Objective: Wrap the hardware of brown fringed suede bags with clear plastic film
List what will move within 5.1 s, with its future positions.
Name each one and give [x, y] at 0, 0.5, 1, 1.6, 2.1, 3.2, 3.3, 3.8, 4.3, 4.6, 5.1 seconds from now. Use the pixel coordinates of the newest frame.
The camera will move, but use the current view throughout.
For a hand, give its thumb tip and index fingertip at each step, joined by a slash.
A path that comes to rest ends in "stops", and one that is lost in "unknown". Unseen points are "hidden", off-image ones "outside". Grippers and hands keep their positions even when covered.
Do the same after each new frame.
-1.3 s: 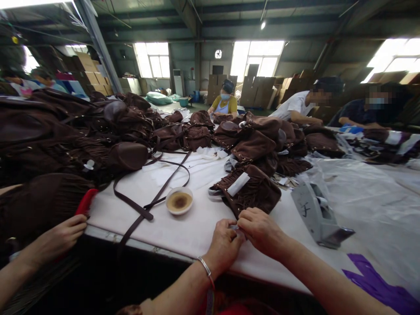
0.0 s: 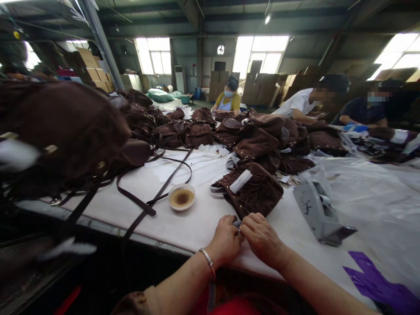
plastic-wrapped bag strap: [238, 227] [242, 227] [245, 228] [242, 225] hidden [247, 229] [250, 228] [250, 228] [253, 228] [256, 231] [266, 231]
right hand: [243, 230]/[244, 237] [253, 241]/[242, 231] [281, 241]/[274, 226] [342, 213]/[340, 218] [353, 233]/[348, 238] [247, 230]/[252, 243] [247, 230]/[253, 241] [249, 232]/[257, 243] [254, 230]/[256, 240] [252, 232]/[251, 237] [263, 230]/[262, 238]

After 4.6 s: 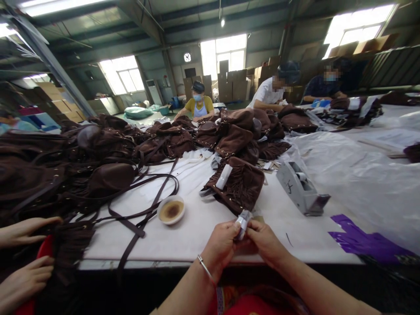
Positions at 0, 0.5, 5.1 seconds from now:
plastic-wrapped bag strap: [242, 224] [253, 221] [280, 218]
plastic-wrapped bag strap: [205, 193] [205, 193] [253, 243]
left hand: [243, 223]/[245, 230] [249, 236]/[254, 230] [213, 191]/[215, 191]
right hand: [240, 226]/[241, 231] [251, 221]/[253, 229] unknown

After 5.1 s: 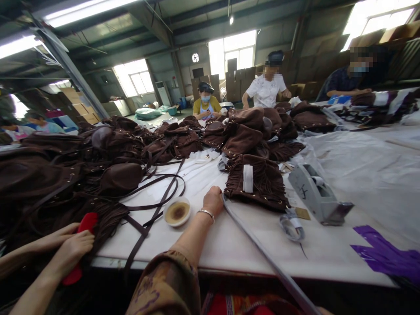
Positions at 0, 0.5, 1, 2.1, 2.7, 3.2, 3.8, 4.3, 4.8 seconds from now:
plastic-wrapped bag strap: [262, 252] [270, 275] [270, 277] [242, 257] [206, 248] [201, 250] [215, 266] [251, 225] [254, 224]
left hand: [219, 194]/[222, 194] [266, 282]/[269, 256] [261, 283]/[263, 268] [227, 254]/[224, 260] [249, 261]/[251, 258] [251, 254]/[250, 244] [254, 260]/[255, 265] [247, 234]/[252, 239] [252, 236]/[255, 245]

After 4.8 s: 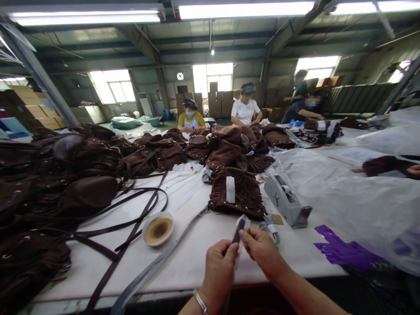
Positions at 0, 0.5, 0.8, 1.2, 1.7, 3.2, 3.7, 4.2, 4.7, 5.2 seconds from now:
plastic-wrapped bag strap: [238, 233] [242, 240] [244, 244] [222, 239] [240, 237] [241, 245] [237, 239] [233, 234] [235, 234] [233, 239]
left hand: [237, 245]/[240, 255] [240, 249]/[243, 258] [238, 260]/[235, 278] [196, 255]/[191, 256] [229, 254]/[234, 264] [236, 252]/[236, 253] unknown
right hand: [239, 230]/[245, 241] [246, 231]/[249, 246] [253, 218]/[262, 229] [254, 213]/[259, 224] [251, 226]/[255, 232] [246, 242]/[239, 235] unknown

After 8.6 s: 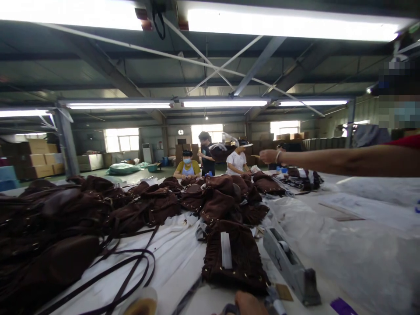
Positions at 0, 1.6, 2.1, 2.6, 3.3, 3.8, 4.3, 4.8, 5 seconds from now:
plastic-wrapped bag strap: [230, 310] outside outside outside outside outside outside outside outside
right hand: [236, 313]/[236, 309] outside outside outside outside outside outside outside outside

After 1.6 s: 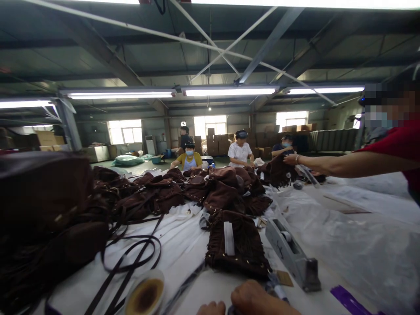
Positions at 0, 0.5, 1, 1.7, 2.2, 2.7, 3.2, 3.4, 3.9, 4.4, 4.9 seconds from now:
plastic-wrapped bag strap: [232, 311] [232, 305] [233, 305] outside [236, 313] [235, 311] [233, 311] [233, 313] outside outside outside
right hand: [239, 309]/[236, 308] [242, 308]/[240, 307] [242, 305]/[242, 305] [239, 311]/[243, 314] [242, 306]/[244, 310] [238, 305]/[244, 305] [237, 305]/[242, 304] [236, 307]/[239, 308] [233, 303]/[234, 305] [237, 307]/[233, 310] [237, 308]/[234, 311]

